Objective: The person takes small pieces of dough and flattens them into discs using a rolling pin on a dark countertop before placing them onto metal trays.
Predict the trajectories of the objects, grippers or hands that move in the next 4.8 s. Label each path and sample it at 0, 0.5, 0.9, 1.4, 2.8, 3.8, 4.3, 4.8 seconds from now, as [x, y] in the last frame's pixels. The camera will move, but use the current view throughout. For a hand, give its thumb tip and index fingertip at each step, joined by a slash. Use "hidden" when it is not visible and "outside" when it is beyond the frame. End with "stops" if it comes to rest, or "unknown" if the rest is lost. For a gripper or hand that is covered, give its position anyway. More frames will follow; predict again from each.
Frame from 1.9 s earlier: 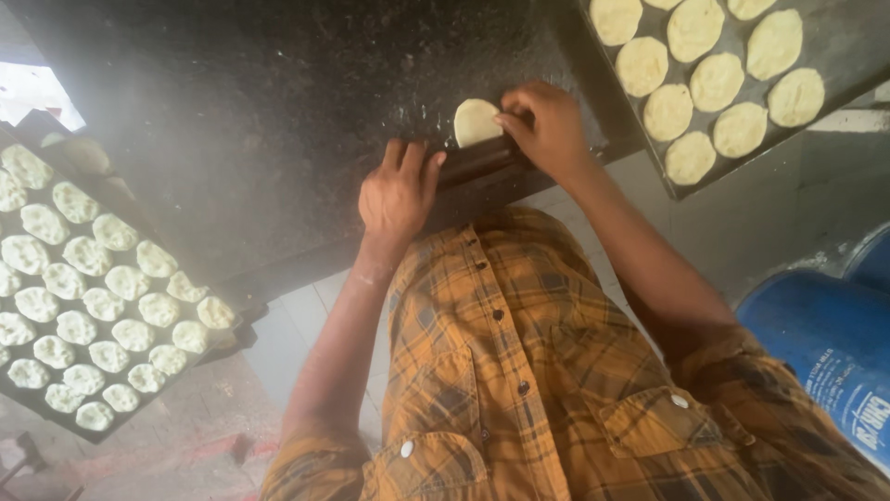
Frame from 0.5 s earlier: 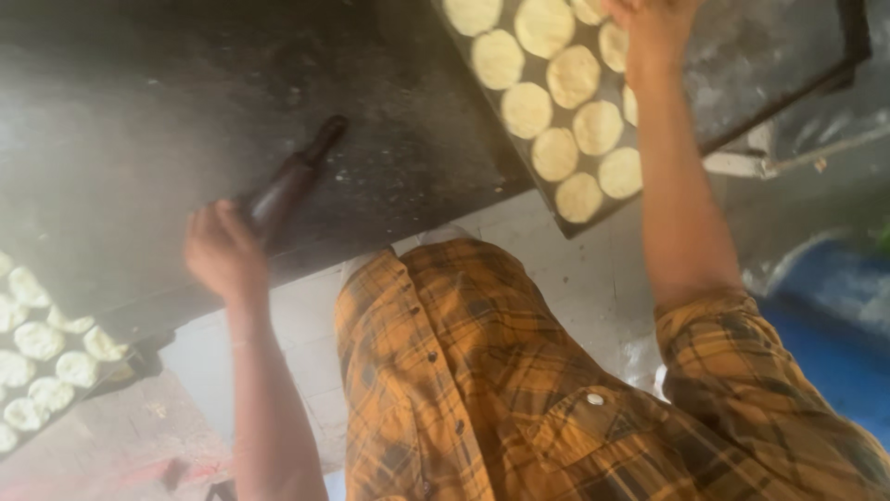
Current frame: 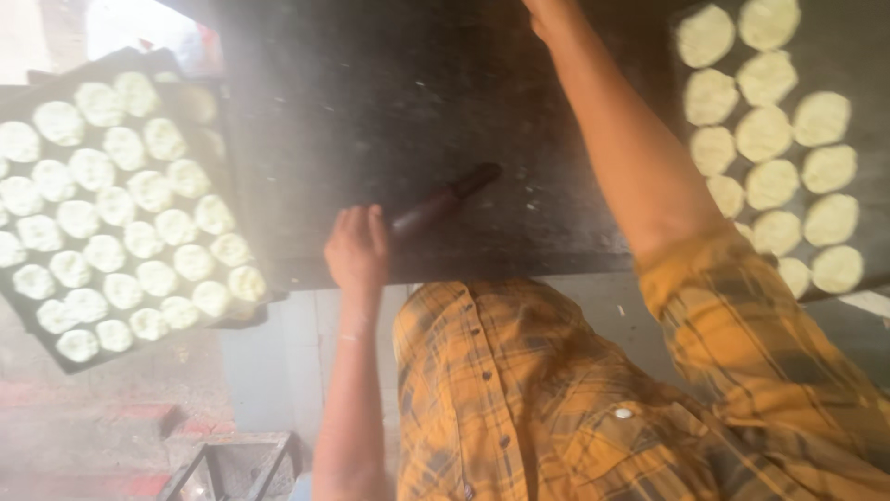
dark wooden rolling pin: [428, 212] [429, 218] [406, 206] [406, 214] [488, 240] [477, 216] [452, 219] [447, 215]
pale dough piece: hidden [489, 9] [549, 205] [529, 205] [529, 195] hidden [858, 68] [858, 68]
left hand: [373, 206]/[370, 218] [378, 206]/[374, 216] [358, 205]/[351, 210] [373, 215]/[359, 217] [459, 228]/[446, 222] [441, 211]/[427, 221] [407, 214]/[401, 221] [400, 214]/[395, 224]

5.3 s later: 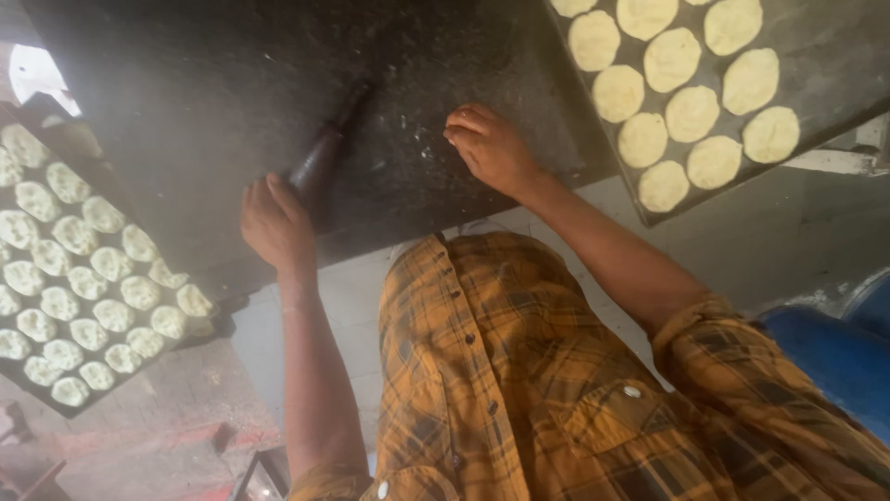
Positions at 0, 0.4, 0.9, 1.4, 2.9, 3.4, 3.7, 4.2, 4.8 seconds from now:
dark wooden rolling pin: [317, 161] [321, 159] [362, 150] [408, 123] [432, 150] [387, 148] [415, 147] [361, 150] [347, 160]
pale dough piece: [451, 135] [457, 126] [471, 118] outside stops
pale dough piece: hidden hidden hidden hidden hidden hidden hidden [509, 53] [469, 114]
left hand: [271, 175]/[280, 193] [274, 174]/[282, 190] [307, 155]/[309, 176] [358, 79]/[348, 103] [393, 147]/[384, 151] [345, 149]/[340, 161] [369, 150]/[366, 164] [312, 150]/[312, 166] [301, 166]/[306, 181]
right hand: [451, 146]/[448, 132] [468, 132]/[452, 117] [455, 196]/[452, 129] [449, 81]/[472, 98] unknown

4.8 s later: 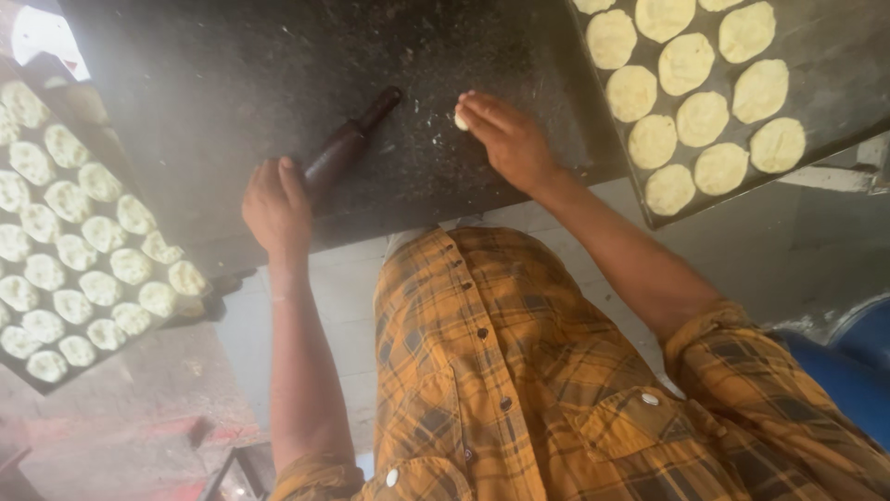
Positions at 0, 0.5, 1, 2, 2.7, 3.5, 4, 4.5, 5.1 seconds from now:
dark wooden rolling pin: [334, 157] [384, 149] [437, 142] [427, 177] [414, 176] [399, 166] [380, 159] [362, 160] [384, 155]
pale dough piece: [463, 118] [440, 114] [440, 114] [803, 98] [850, 100] [856, 91] [861, 84] stops
pale dough piece: hidden hidden hidden hidden hidden hidden [556, 115] [524, 140] [497, 106]
left hand: [283, 161]/[289, 177] [334, 148]/[331, 162] [391, 113]/[379, 119] [381, 166]/[375, 167] [371, 161]/[365, 165] [344, 166]/[346, 172] [326, 150]/[321, 162] [312, 159]/[314, 174] [332, 149]/[330, 160]
right hand: [476, 129]/[458, 111] [476, 179]/[488, 111] [479, 110]/[490, 118] [706, 125]/[721, 99] [827, 76]/[825, 75] unknown

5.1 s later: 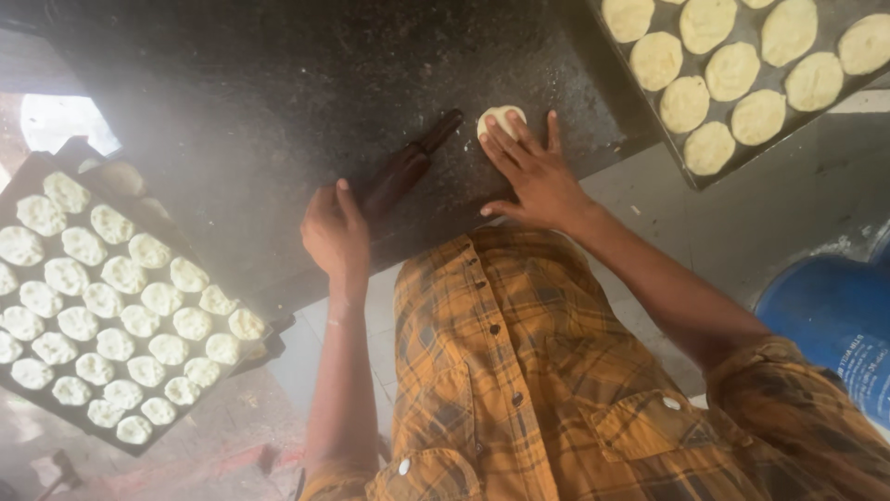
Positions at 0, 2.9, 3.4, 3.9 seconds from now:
dark wooden rolling pin: [394, 180] [430, 178] [430, 184] [376, 167]
pale dough piece: [501, 125] outside stops
pale dough piece: hidden hidden outside [511, 119]
left hand: [341, 181]/[342, 192] [381, 181]/[378, 188] [383, 188]/[380, 199] [359, 188]/[350, 193]

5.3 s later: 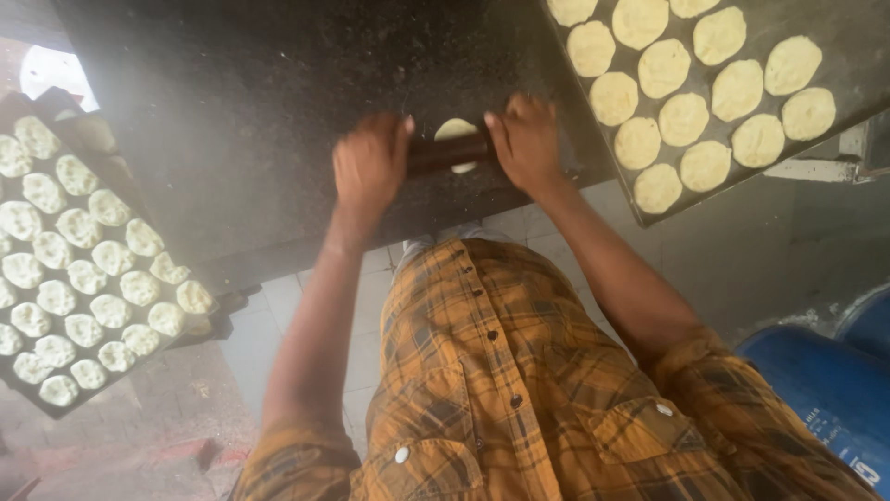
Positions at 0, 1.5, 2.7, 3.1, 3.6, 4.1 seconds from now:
dark wooden rolling pin: [448, 152] [409, 182] [401, 179] [374, 182] [367, 187] [394, 179]
pale dough piece: hidden hidden outside [514, 146] [510, 162] [513, 164]
left hand: [407, 119]/[395, 130] [375, 181]/[366, 190] [352, 179]/[349, 189] [330, 181]/[330, 193] [321, 190]/[324, 202] [348, 182]/[345, 195]
right hand: [488, 116]/[502, 130] [833, 64]/[844, 50] outside [508, 161]/[510, 143] [516, 168]/[503, 154] [487, 232]/[496, 166]

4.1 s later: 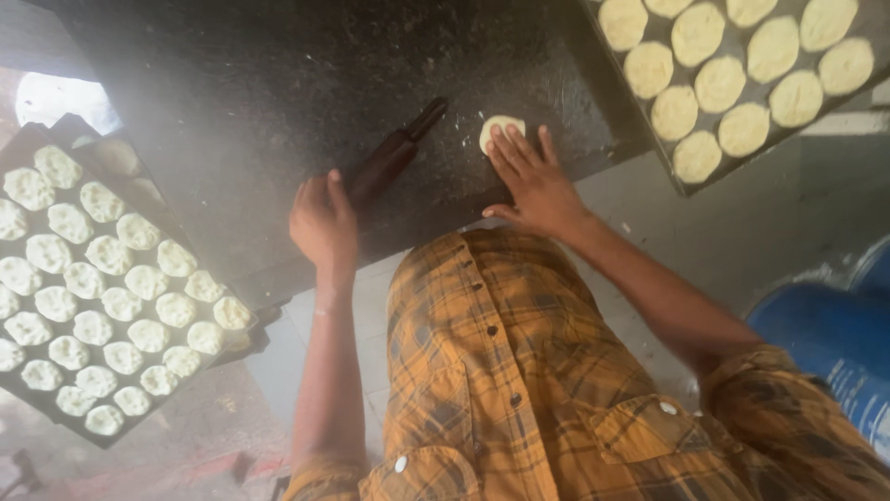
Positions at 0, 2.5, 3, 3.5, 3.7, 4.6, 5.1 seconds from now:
dark wooden rolling pin: [381, 166] [419, 174] [421, 180] [418, 186] [406, 180] [379, 181] [494, 154]
pale dough piece: [502, 135] outside outside outside hidden hidden hidden
pale dough piece: hidden hidden hidden outside [559, 110] [502, 133] [527, 127]
left hand: [333, 173]/[334, 187] [382, 177]/[378, 194] [374, 184]/[369, 190] [368, 181]/[365, 190] [355, 181]/[354, 193] [351, 198]/[346, 205] [461, 147]/[439, 153]
right hand: [485, 210]/[487, 141] outside unknown

